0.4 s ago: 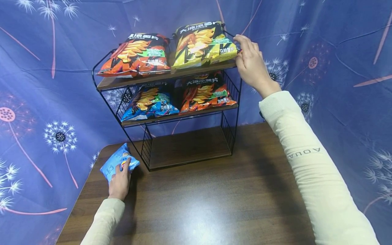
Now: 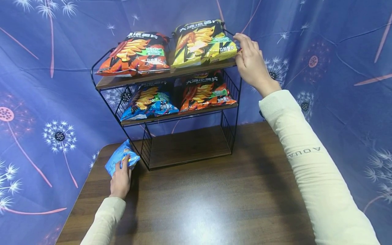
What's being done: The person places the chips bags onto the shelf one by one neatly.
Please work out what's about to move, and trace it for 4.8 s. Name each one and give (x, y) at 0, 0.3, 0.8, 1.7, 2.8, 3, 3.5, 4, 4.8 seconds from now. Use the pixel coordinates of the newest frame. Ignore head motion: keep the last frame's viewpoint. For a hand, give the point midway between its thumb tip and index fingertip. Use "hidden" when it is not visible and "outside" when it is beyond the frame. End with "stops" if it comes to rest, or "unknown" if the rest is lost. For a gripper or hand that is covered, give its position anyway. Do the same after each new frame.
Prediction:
blue Lay's chips bag: (122, 159) (123, 159) (122, 154) (122, 150) (121, 159) (121, 160) (122, 160) (120, 161) (115, 165)
left hand: (130, 162) (130, 162) (124, 159) (118, 158) (118, 171) (121, 173) (121, 171) (120, 168) (106, 172)

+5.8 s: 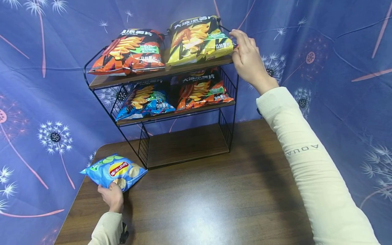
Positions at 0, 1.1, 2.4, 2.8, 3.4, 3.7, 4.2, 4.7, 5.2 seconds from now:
blue Lay's chips bag: (115, 172) (115, 174) (113, 179) (112, 180) (116, 180) (117, 179) (117, 181) (117, 185) (118, 188)
left hand: (104, 188) (112, 181) (109, 187) (117, 188) (123, 186) (124, 184) (123, 186) (120, 184) (111, 182)

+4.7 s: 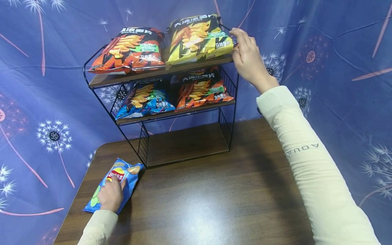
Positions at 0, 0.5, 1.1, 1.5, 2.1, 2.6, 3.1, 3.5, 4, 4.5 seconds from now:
blue Lay's chips bag: (116, 184) (117, 187) (118, 190) (119, 189) (119, 191) (120, 192) (120, 189) (118, 187) (115, 184) (112, 182)
left hand: (119, 182) (111, 181) (107, 189) (108, 186) (108, 189) (108, 189) (109, 185) (107, 180) (108, 176) (107, 174)

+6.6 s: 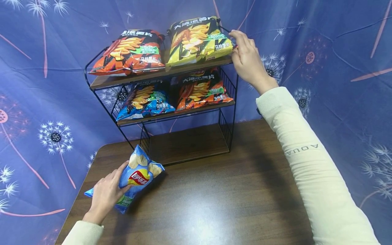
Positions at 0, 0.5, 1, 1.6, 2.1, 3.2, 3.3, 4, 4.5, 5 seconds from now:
blue Lay's chips bag: (131, 181) (147, 174) (156, 167) (164, 161) (169, 157) (174, 156) (174, 157) (174, 157) (175, 157) (177, 152)
left hand: (132, 176) (146, 168) (152, 158) (157, 152) (163, 149) (162, 150) (162, 151) (168, 159) (171, 169) (173, 163)

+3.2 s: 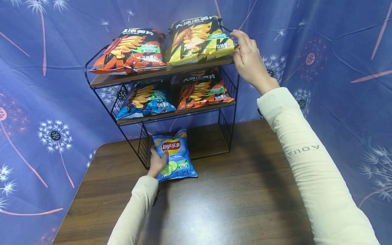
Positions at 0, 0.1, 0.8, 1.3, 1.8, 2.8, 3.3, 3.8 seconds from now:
blue Lay's chips bag: (173, 156) (173, 157) (174, 157) (174, 157) (177, 152) (179, 143) stops
left hand: (162, 149) (162, 150) (168, 158) (171, 169) (173, 163) (174, 154) (174, 154) (171, 155)

